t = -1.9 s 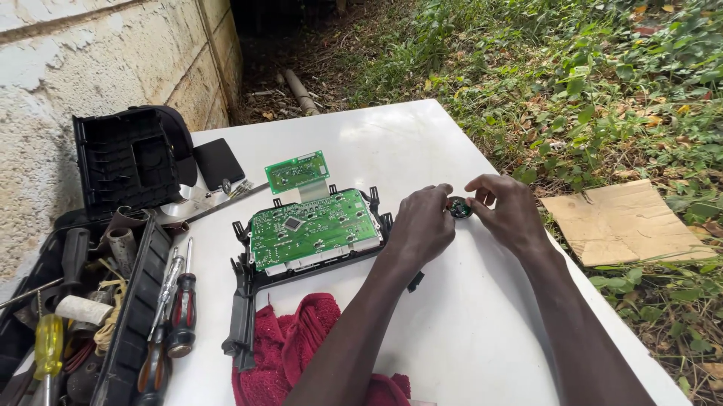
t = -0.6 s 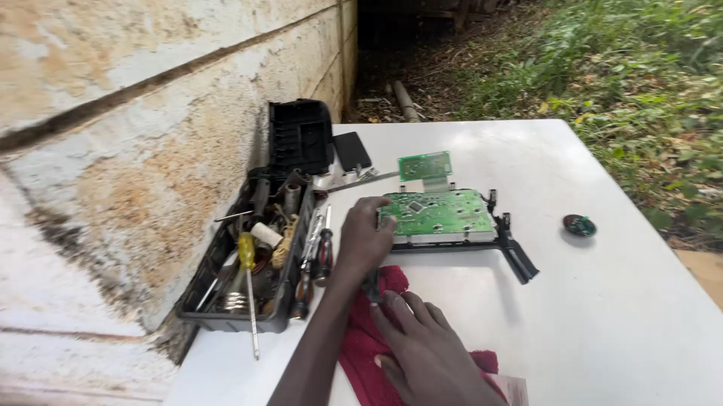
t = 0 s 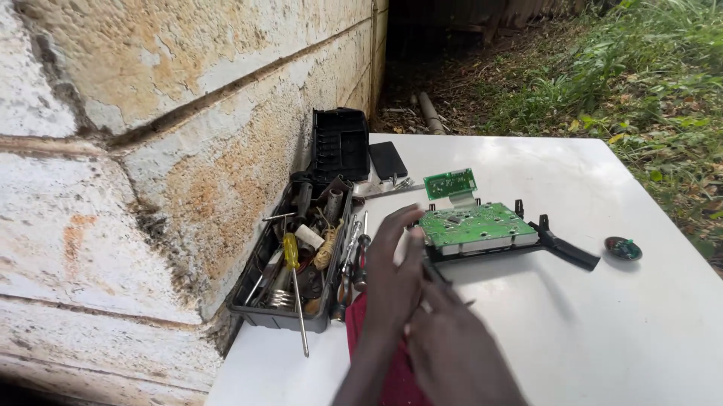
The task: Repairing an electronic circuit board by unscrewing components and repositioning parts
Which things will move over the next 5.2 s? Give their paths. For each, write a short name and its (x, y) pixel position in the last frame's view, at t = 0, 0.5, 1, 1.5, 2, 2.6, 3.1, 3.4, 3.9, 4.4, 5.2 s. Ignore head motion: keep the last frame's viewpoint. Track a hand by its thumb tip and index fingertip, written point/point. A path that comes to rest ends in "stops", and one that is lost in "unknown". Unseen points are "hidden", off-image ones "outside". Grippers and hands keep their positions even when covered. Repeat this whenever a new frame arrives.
green circuit board in black plastic frame: (474, 229) (468, 228) (475, 228) (478, 229) (481, 229) (468, 219) (444, 188) (462, 195) (469, 217) (472, 233) (470, 233)
clear-handled tester screwdriver: (351, 239) (351, 239) (375, 221) (401, 202) (533, 227) (525, 208) (491, 205) (500, 203) (496, 206) (481, 186) (476, 187)
left hand: (413, 240)/(422, 216) (420, 286)/(410, 255) (419, 273)/(418, 248) (424, 247)/(402, 234) (441, 213)/(428, 219) (428, 218)/(413, 217) (420, 196)/(397, 176) (432, 199)/(401, 172) (438, 221)/(419, 188) (429, 227)/(421, 210) (430, 227)/(424, 210)
right hand: (408, 333)/(396, 304) (365, 235)/(349, 224) (372, 239)/(354, 248) (408, 209)/(388, 200) (537, 233)/(531, 222) (532, 219)/(521, 210) (485, 213)/(483, 199) (496, 208)/(492, 195) (488, 210)/(489, 197) (477, 180)/(475, 185) (471, 182)/(472, 187)

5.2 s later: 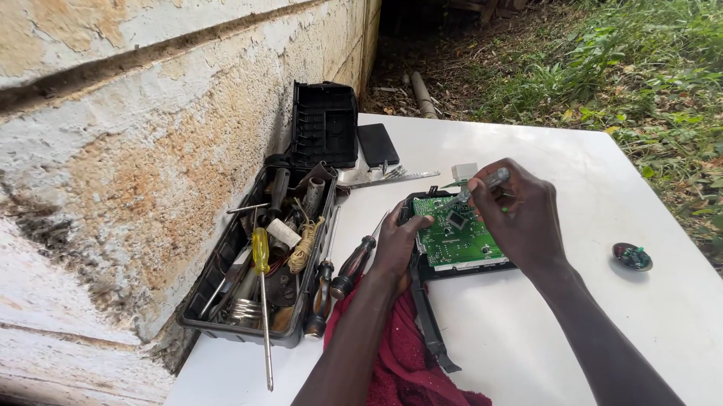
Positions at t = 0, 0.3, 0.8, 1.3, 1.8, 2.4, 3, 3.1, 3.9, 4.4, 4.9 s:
green circuit board in black plastic frame: (465, 233) (464, 234) (465, 234) (467, 235) (467, 235) (467, 231) (463, 232) (463, 231) (461, 232) (480, 236) (478, 233)
red cloth: (401, 359) (401, 359) (401, 359) (401, 359) (401, 359) (384, 354) (572, 246) (575, 190) (432, 140) stops
clear-handled tester screwdriver: (481, 186) (480, 186) (479, 186) (467, 184) (461, 181) outside (674, 223) (667, 155) (428, 92) (345, 217) (333, 221)
red and black screwdriver: (355, 264) (355, 264) (355, 264) (355, 264) (355, 264) (355, 264) (355, 264) (355, 264) (355, 264) (355, 264) (340, 273)
left hand: (422, 225)/(415, 205) (424, 223)/(419, 203) (421, 225)/(418, 206) (425, 224)/(423, 204) (424, 223)/(421, 206) (423, 217)/(420, 213) (422, 222)/(411, 215) (421, 221)/(413, 214) (420, 218)/(409, 212) (422, 227)/(429, 214) (436, 222)/(430, 210)
right hand: (475, 180)/(475, 185) (475, 180)/(475, 185) (471, 181)/(473, 187) (462, 186)/(462, 187) (459, 193)/(457, 191) outside/(390, 330) (621, 223)/(610, 211) (614, 161)/(609, 150) (422, 98)/(428, 101) (344, 190)/(350, 197) (357, 271)/(348, 260)

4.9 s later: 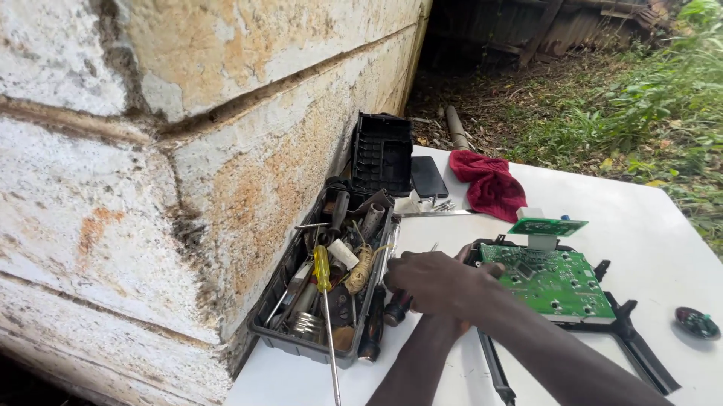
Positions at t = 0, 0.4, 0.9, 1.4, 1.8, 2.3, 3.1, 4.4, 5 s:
red and black screwdriver: (399, 304) (431, 243) (570, 200) (572, 202) (561, 206) (558, 205) (542, 215) (544, 199) (563, 198)
left hand: (499, 266)/(490, 252) (506, 257)/(492, 244) (512, 262)/(492, 246) (502, 261)/(490, 258) (501, 263)/(493, 262) (500, 265)/(493, 266) (507, 261)/(503, 264) stops
right hand: (412, 304)/(404, 293) (444, 264)/(437, 247) (572, 199)/(587, 163) (566, 200)/(589, 178) (557, 172)/(598, 186) (557, 179)/(592, 198) (562, 148)/(547, 176) (578, 140)/(535, 158) (617, 140)/(553, 157)

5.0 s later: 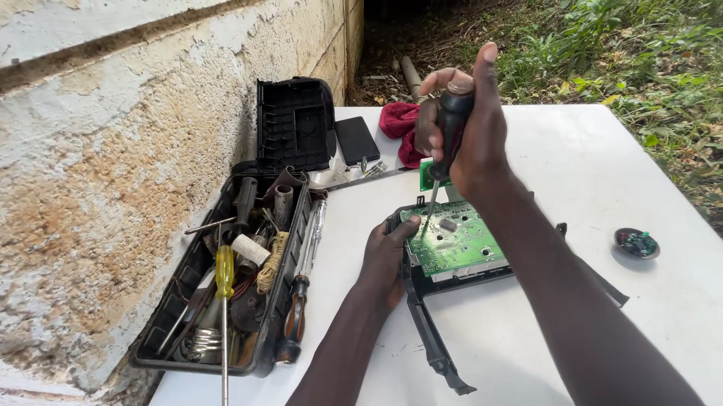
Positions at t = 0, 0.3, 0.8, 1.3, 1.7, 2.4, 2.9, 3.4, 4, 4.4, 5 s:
red and black screwdriver: (447, 140) (443, 138) (507, 109) (445, 201) (442, 195) (677, 203) (658, 215) outside (542, 153) (542, 154) (536, 154)
left hand: (420, 218)/(420, 221) (420, 218)/(420, 218) (420, 218)/(418, 217) (420, 217)/(420, 211) (418, 217)/(420, 213) (414, 218)/(416, 217) (415, 218)/(416, 218) (422, 219)/(422, 216) (432, 220)/(420, 228) (434, 220)/(420, 227) (423, 221)/(413, 224)
right hand: (487, 56)/(431, 93) (475, 56)/(448, 82) (465, 77)/(469, 85) (419, 216)/(435, 203) (419, 214)/(436, 208) (637, 220)/(647, 218) (632, 225)/(635, 219) outside (568, 82)/(536, 117) (568, 83)/(537, 118) (556, 93)/(536, 117)

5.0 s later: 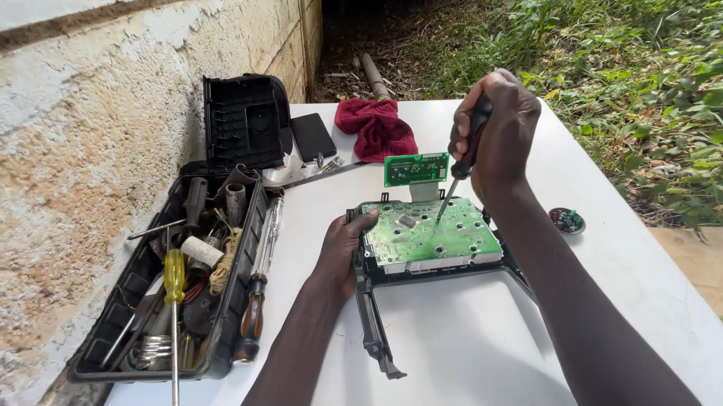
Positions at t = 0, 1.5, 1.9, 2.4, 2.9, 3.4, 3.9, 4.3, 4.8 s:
red and black screwdriver: (471, 143) (484, 143) (475, 136) (476, 144) (469, 140) (468, 139) (468, 137) (492, 150) hidden
right hand: (485, 86)/(469, 109) (508, 75)/(493, 97) (466, 89)/(484, 95) (452, 98)/(477, 108) (441, 112)/(477, 99) (464, 104)/(451, 67) (459, 115)/(476, 66) (467, 150)/(466, 159) (439, 215)/(442, 214)

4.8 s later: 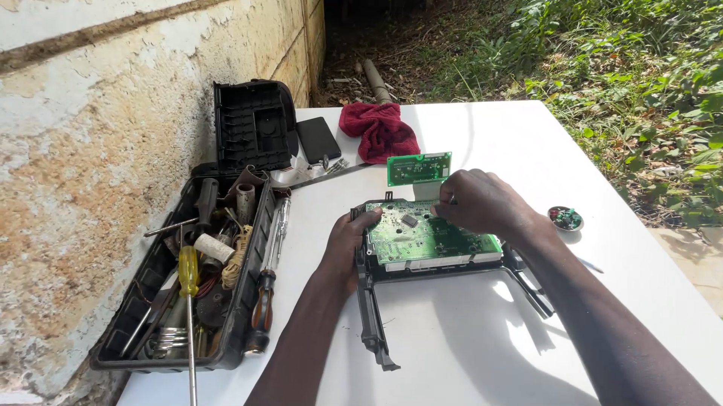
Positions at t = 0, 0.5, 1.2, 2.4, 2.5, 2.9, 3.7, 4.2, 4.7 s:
red and black screwdriver: hidden hidden hidden (514, 134) (510, 134) (508, 136) (510, 129) (512, 126) (499, 121)
right hand: (441, 211)/(443, 211) (510, 189)/(505, 188) (559, 199)/(568, 203) (533, 56)/(514, 86) (522, 58)/(510, 92) (522, 72)/(515, 103) (558, 61)/(531, 70) (563, 57)/(520, 72) (528, 52)/(503, 70)

